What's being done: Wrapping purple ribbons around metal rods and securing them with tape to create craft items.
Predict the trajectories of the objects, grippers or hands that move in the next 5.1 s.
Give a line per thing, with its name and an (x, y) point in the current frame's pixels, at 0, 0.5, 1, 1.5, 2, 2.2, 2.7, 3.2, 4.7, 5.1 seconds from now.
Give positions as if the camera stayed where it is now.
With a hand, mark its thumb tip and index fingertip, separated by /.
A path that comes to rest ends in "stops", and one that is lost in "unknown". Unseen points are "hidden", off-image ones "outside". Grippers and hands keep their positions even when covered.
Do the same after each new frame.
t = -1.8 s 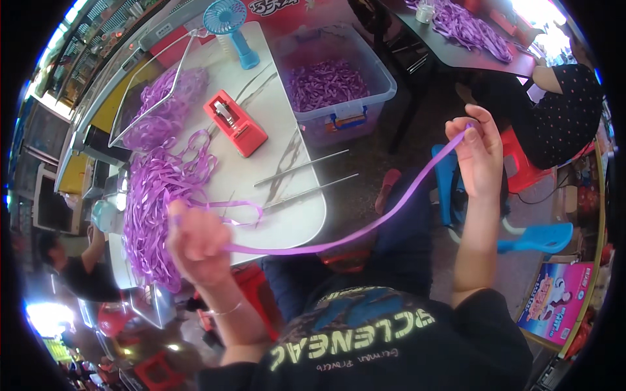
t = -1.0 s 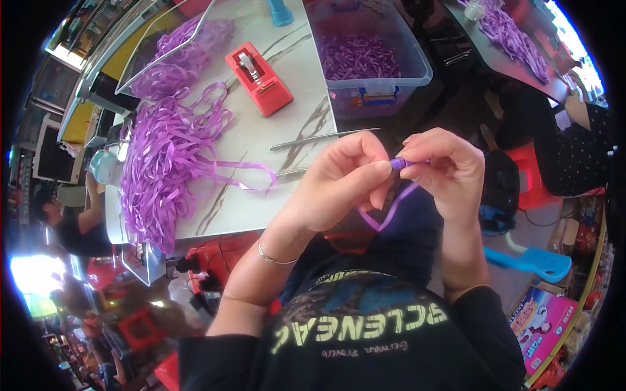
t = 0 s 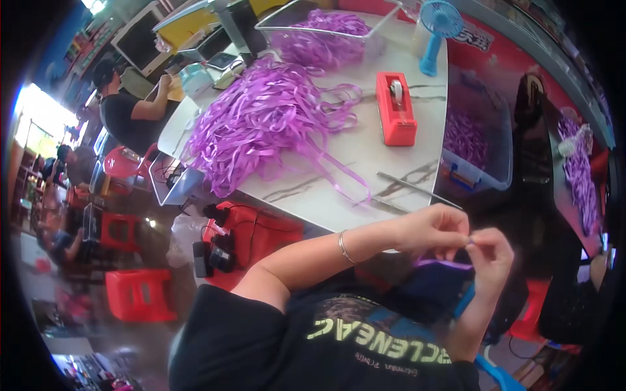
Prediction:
purple ribbon loop: (448, 263) (418, 280) (422, 305) (444, 285) (484, 228) (495, 216) (513, 222) (511, 242) (458, 249) (513, 265)
left hand: (465, 243)/(459, 246) (453, 269)/(445, 268) (436, 300)/(433, 297) (407, 298)/(417, 295) (368, 270)/(398, 261) (369, 262)/(393, 263) (349, 266)/(371, 265) (360, 258)/(389, 257) (372, 257)/(403, 252) (371, 246)/(402, 244)
right hand: (463, 247)/(475, 238) (463, 269)/(457, 272) (445, 299)/(443, 302) (466, 290)/(462, 291) (496, 238)/(488, 239) (507, 230)/(500, 232) (517, 233)/(510, 233) (509, 251)/(503, 249) (467, 251)/(462, 252) (530, 272)/(524, 268)

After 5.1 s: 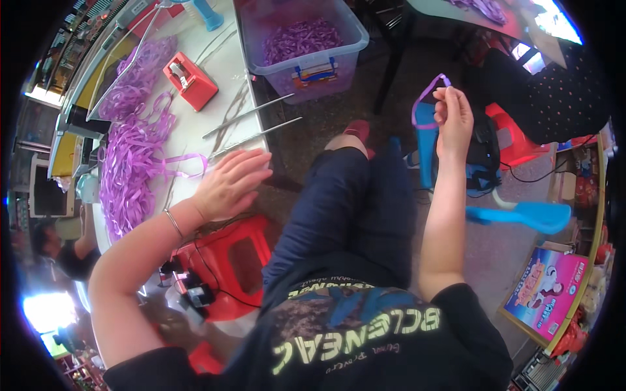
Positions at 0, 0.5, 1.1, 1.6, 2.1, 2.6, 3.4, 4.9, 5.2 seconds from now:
purple ribbon loop: (424, 98) (462, 113) (313, 94) (299, 110) (293, 115) (301, 156) (314, 186) (291, 93) (307, 124)
left hand: (250, 195)/(269, 173) (250, 188)/(270, 168) (227, 132)/(229, 112) (271, 77)/(274, 75) (285, 100)/(282, 99) (286, 101)/(284, 100) (285, 98)/(284, 99) (274, 104)/(275, 103) (279, 100)/(279, 99)
right hand: (451, 90)/(441, 91) (503, 90)/(489, 89) (320, 91)/(312, 99) (308, 109)/(303, 114) (299, 120)/(294, 125) (319, 216)/(315, 216) (342, 277)/(336, 273) (279, 43)/(273, 50) (289, 80)/(283, 87)

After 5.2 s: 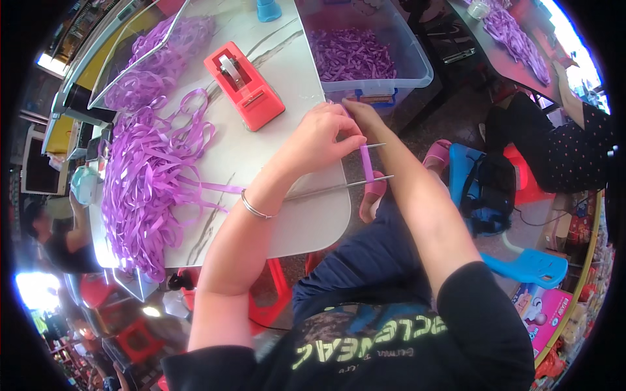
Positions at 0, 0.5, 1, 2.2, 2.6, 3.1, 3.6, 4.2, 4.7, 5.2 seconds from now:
purple ribbon loop: (366, 161) (366, 160) (370, 194) (366, 161) (363, 161) (364, 162) (366, 172) (367, 171) (372, 190) (369, 171)
left hand: (358, 141)/(354, 137) (359, 144)/(355, 141) (358, 141)/(355, 140) (360, 141)/(355, 138) (358, 143)/(354, 138) (351, 197)/(370, 201) (359, 206)/(365, 197) (361, 211)/(372, 189) (361, 212)/(380, 188) (362, 212)/(378, 184)
right hand: (341, 101)/(333, 107) (349, 186)/(344, 188) (383, 256)/(373, 251) (362, 156)/(355, 165) (369, 183)/(367, 188) (369, 186)/(368, 189) (388, 138)/(385, 147) (243, 77)/(249, 84) (260, 109)/(270, 115) (312, 114)/(322, 117)

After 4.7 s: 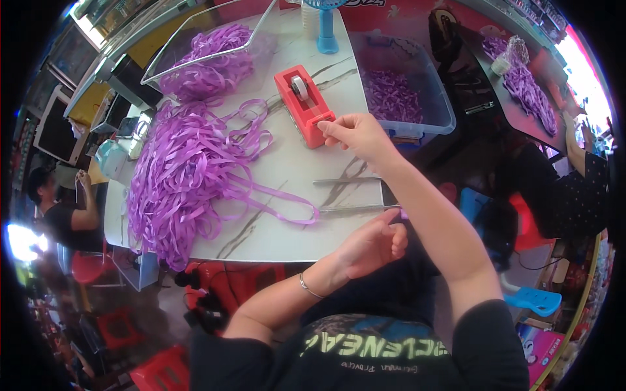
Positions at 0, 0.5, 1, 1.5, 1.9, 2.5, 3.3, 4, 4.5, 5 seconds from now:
purple ribbon loop: (403, 212) (402, 197) (401, 205) (400, 200) (397, 197) (398, 198) (398, 198) (398, 198) (400, 189) (399, 197)
right hand: (320, 130)/(325, 138) (361, 143)/(368, 148) (398, 197)/(404, 195) (398, 195)/(410, 189) (399, 191)/(390, 190) (398, 194)/(384, 196) (403, 193)/(400, 198) (389, 194)/(381, 202) (393, 194)/(410, 197) (402, 194)/(404, 200)

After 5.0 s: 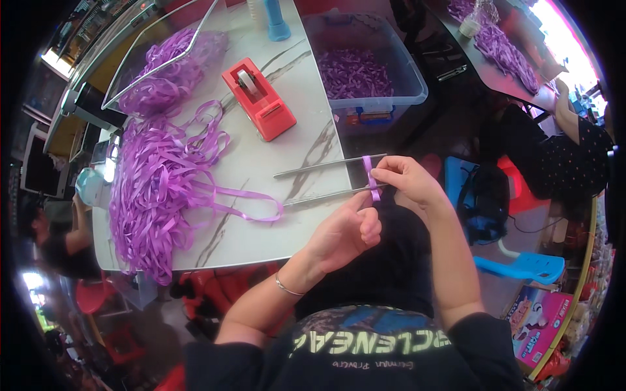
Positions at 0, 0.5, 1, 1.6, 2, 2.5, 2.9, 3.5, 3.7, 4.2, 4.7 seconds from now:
purple ribbon loop: (371, 178) (370, 178) (367, 175) (383, 173) (423, 173) hidden hidden hidden hidden hidden hidden
left hand: (365, 216)/(382, 189) (362, 219)/(383, 196) outside (374, 292)/(358, 284) (354, 245)/(329, 251) (355, 235)/(334, 243) (287, 168)/(311, 196) outside outside (265, 60)/(269, 71) (215, 166)/(209, 157)
right hand: (374, 174)/(378, 179) (365, 172)/(352, 173) (363, 167)/(351, 171) (382, 165)/(372, 168) (421, 183)/(415, 178) (421, 59)/(418, 52) (358, 214)/(352, 214) (332, 250)/(325, 228) (335, 263)/(321, 252) (327, 261)/(311, 241) (323, 270)/(307, 241)

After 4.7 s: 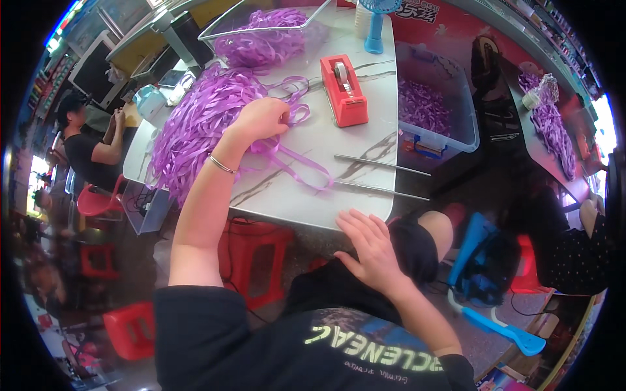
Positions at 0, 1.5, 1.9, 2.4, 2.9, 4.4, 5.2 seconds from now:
purple ribbon loop: (296, 109) (455, 241) (464, 238) (479, 241) (487, 189) (435, 228) (429, 229)
left hand: (283, 130)/(281, 121) (443, 237)/(457, 226) (463, 232)/(467, 227) (473, 214)/(475, 226) (465, 149)/(475, 162) (385, 173)/(379, 184) (392, 181)/(388, 193)
right hand: (342, 254)/(342, 220) (470, 231)/(473, 221) (480, 226)/(484, 216) (496, 221)/(498, 216) (441, 247)/(434, 243) (466, 279)/(475, 268) (459, 279)/(462, 271)

